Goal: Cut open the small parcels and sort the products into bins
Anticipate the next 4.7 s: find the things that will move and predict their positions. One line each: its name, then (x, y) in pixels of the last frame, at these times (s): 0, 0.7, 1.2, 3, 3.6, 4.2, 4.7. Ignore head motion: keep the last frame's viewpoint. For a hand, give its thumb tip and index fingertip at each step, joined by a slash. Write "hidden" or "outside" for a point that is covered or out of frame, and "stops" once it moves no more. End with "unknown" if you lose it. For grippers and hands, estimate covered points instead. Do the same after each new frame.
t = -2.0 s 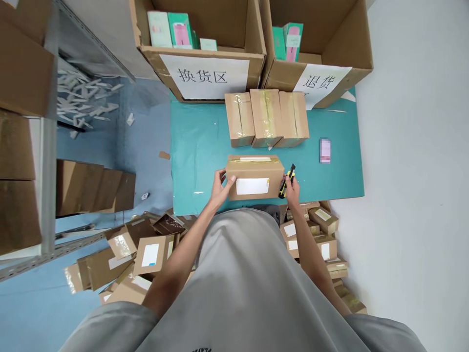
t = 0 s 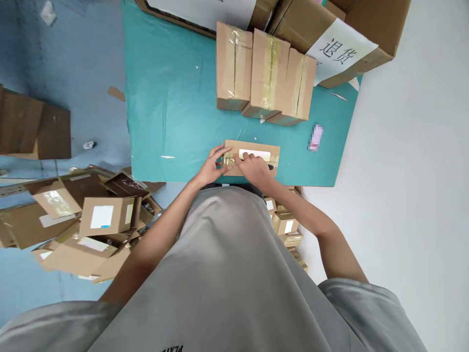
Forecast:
small cardboard parcel with white labels: (251, 159) (248, 159) (248, 159) (283, 157) (292, 160) (291, 161) (289, 158)
black and yellow utility knife: (253, 163) (295, 169) (296, 167) (316, 152) (295, 179) (298, 189) (298, 190)
left hand: (231, 167)/(231, 149) (231, 166)/(227, 147) (237, 146)/(231, 147) (267, 159)/(264, 149) (287, 161)/(274, 155) (281, 161)/(274, 158) (277, 158)/(272, 153)
right hand: (243, 162)/(237, 156) (289, 168)/(282, 164) (285, 166)/(279, 164) (304, 151)/(304, 153) (288, 182)/(283, 170) (294, 187)/(289, 183) (292, 193)/(288, 181)

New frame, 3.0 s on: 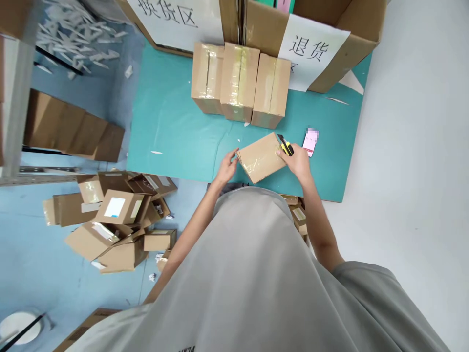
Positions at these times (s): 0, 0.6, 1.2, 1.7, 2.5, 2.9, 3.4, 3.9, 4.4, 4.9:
small cardboard parcel with white labels: (262, 157) (263, 158) (264, 159) (262, 156) (262, 161) (261, 158) (259, 158) (260, 159) (243, 163) (243, 163)
black and yellow utility knife: (286, 146) (253, 172) (254, 183) (256, 186) (286, 172) (287, 168) (284, 160) (285, 167) (288, 161) (277, 165)
left hand: (240, 157)/(242, 149) (249, 154)/(242, 150) (246, 156)/(242, 154) (243, 152)/(240, 149) (250, 155)/(253, 145) (275, 168)/(284, 159) (278, 177)/(284, 159) (278, 179)/(283, 160) (243, 184)/(242, 158) (221, 173)/(218, 161)
right hand: (278, 148)/(282, 151) (251, 179)/(250, 167) (257, 184)/(256, 182) (256, 193)/(257, 179) (285, 173)/(285, 165) (287, 170)/(287, 161) (285, 165)/(286, 161) (286, 173)/(285, 173) (283, 155)/(280, 158) (273, 158)/(273, 166)

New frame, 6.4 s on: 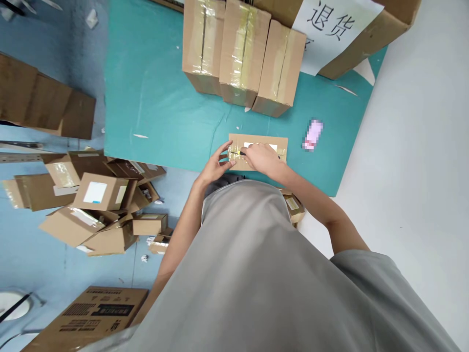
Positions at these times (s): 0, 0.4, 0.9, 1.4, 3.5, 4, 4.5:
small cardboard parcel with white labels: (257, 154) (257, 154) (257, 156) (238, 153) (267, 159) (265, 157) (262, 156)
black and yellow utility knife: (256, 154) (268, 157) (299, 166) (293, 171) (258, 196) (304, 169) (311, 173)
left hand: (236, 163)/(232, 141) (236, 162)/(232, 141) (233, 160)/(230, 141) (207, 156)/(205, 139) (243, 154)/(241, 147) (246, 143)/(243, 138) (282, 166)/(287, 160)
right hand: (245, 156)/(244, 154) (251, 157)/(251, 157) (293, 167)/(291, 164) (281, 160)/(279, 168) (262, 196)/(259, 191) (292, 162)/(290, 158) (290, 171)/(288, 161)

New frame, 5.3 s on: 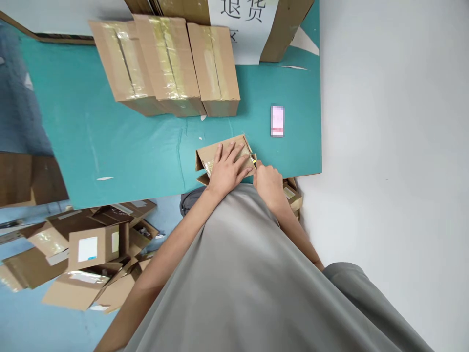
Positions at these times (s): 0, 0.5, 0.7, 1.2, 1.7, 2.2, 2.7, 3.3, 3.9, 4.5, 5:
small cardboard parcel with white labels: (226, 161) (225, 157) (226, 158) (205, 164) (212, 150) (213, 156) (216, 164) (214, 156) (217, 161) stops
black and yellow utility knife: (255, 163) (271, 157) (266, 158) (263, 162) stops
left hand: (250, 168)/(252, 156) (208, 170)/(183, 149) (212, 173)/(188, 156) (179, 179)/(160, 162) unknown
right hand: (259, 171)/(257, 167) (271, 159)/(275, 152) (267, 160)/(272, 154) (238, 149)/(233, 155) (239, 147)/(238, 138) (238, 150)/(237, 138) (222, 155)/(231, 131) (255, 153)/(259, 138) (235, 162)/(229, 154) (235, 160)/(229, 152) (235, 160)/(228, 148)

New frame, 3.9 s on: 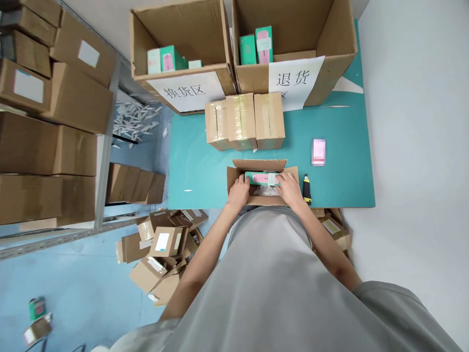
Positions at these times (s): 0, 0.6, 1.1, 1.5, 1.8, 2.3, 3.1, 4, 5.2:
green and pink product box: (262, 179) (265, 180) (264, 180) (263, 178) (261, 175) (238, 173) (193, 169) (183, 176) (207, 170)
left hand: (245, 191)/(250, 178) (257, 182)/(256, 175) (248, 183)/(254, 175) (239, 185)/(249, 171) (240, 181)/(245, 160) (209, 158)/(219, 152) (186, 162)/(183, 142) (163, 147)/(176, 145) (184, 142)/(192, 145)
right hand: (277, 185)/(273, 178) (277, 184)/(273, 176) (277, 183)/(273, 173) (276, 186)/(271, 168) (276, 187)/(276, 170) (251, 192)/(250, 186) (199, 192)/(213, 173) (191, 198)/(200, 181) (213, 191)/(227, 173)

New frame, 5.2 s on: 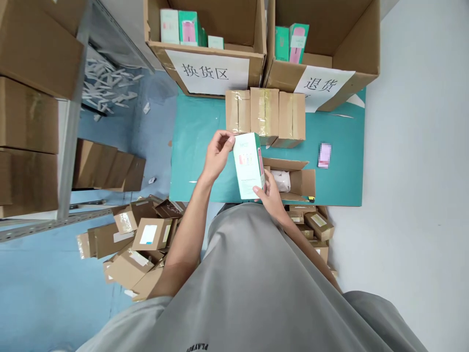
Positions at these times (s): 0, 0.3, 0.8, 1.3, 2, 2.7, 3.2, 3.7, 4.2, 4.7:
green and pink product box: (248, 166) (251, 164) (240, 163) (243, 163) (243, 170) (245, 163) (260, 157) (259, 156) (248, 159) (228, 178)
left hand: (234, 137)/(234, 138) (230, 138)/(236, 133) (234, 141)/(232, 139) (241, 141)/(235, 136) (230, 145)/(234, 143) (242, 145)/(234, 139) (255, 179)/(248, 173) (247, 182)/(239, 171) (233, 176)/(237, 176) (225, 156)/(229, 160)
right hand: (252, 187)/(259, 170) (263, 179)/(250, 178) (251, 181)/(254, 167) (241, 185)/(248, 164) (257, 184)/(250, 175) (240, 186)/(254, 160) (265, 169)/(261, 158) (275, 157)/(270, 146) (257, 141)/(256, 136) (232, 201)/(223, 199)

